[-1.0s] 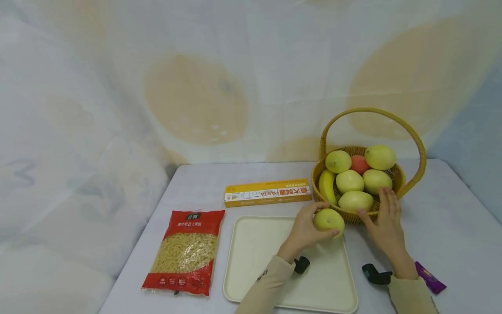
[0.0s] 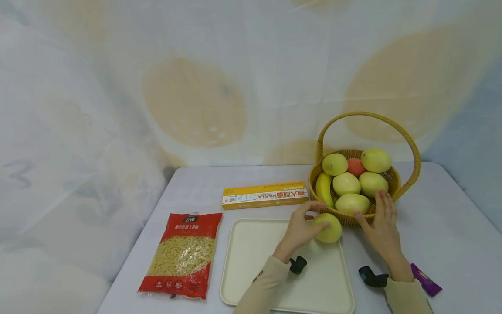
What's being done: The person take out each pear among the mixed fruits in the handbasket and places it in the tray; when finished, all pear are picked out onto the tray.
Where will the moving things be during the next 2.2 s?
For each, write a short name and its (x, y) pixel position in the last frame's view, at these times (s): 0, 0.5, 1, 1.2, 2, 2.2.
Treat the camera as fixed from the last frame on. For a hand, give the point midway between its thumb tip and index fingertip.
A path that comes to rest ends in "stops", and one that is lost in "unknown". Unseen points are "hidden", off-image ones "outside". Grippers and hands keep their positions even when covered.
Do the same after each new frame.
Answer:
left hand: (329, 213) (328, 195) (328, 176) (332, 168) (339, 158) (341, 157)

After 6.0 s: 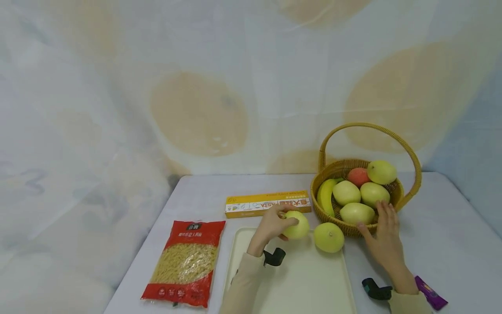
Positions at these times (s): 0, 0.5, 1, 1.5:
yellow-green pear with stem: (295, 225) (300, 236) stops
left hand: (301, 215) (303, 222) (313, 202) (340, 172)

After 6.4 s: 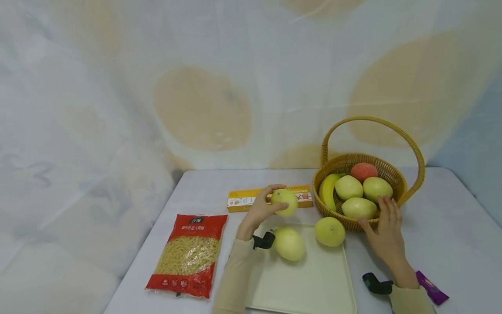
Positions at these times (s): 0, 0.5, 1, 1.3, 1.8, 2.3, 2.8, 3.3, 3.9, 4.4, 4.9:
yellow-green pear: (330, 232) (330, 232) (330, 232) (330, 232) (330, 232) (330, 232) (330, 232) (332, 249) (332, 239) (331, 232) (330, 232)
yellow-green pear: (284, 202) (255, 207) (272, 244) (275, 236) (278, 228) stops
left hand: (288, 196) (258, 202) (276, 238) (281, 232) (279, 223) (280, 218) (317, 255) (333, 263) (337, 238) (342, 226) (353, 192)

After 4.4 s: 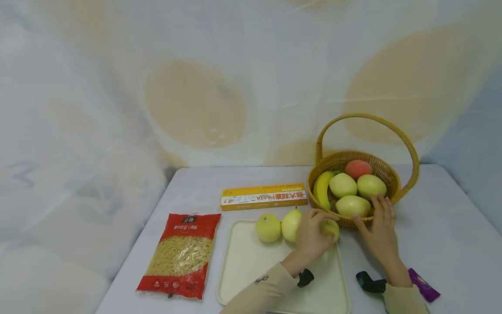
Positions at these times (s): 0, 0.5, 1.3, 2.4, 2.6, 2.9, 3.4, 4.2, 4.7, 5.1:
yellow-green pear: (353, 207) (353, 207) (354, 207) (322, 187) (304, 186) (289, 188) (250, 193) (240, 218) (243, 226) (243, 227)
left hand: (336, 225) (347, 191) (368, 194) (331, 177) (311, 175) (292, 179) (253, 185) (243, 211) (248, 221) (250, 199)

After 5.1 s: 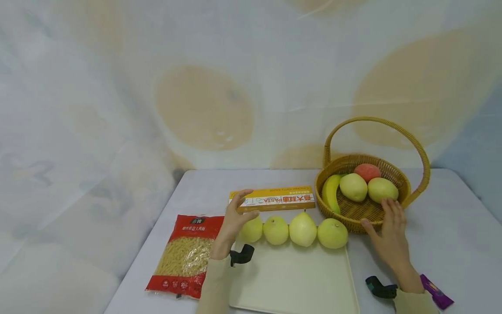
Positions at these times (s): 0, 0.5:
left hand: (258, 201) (317, 177)

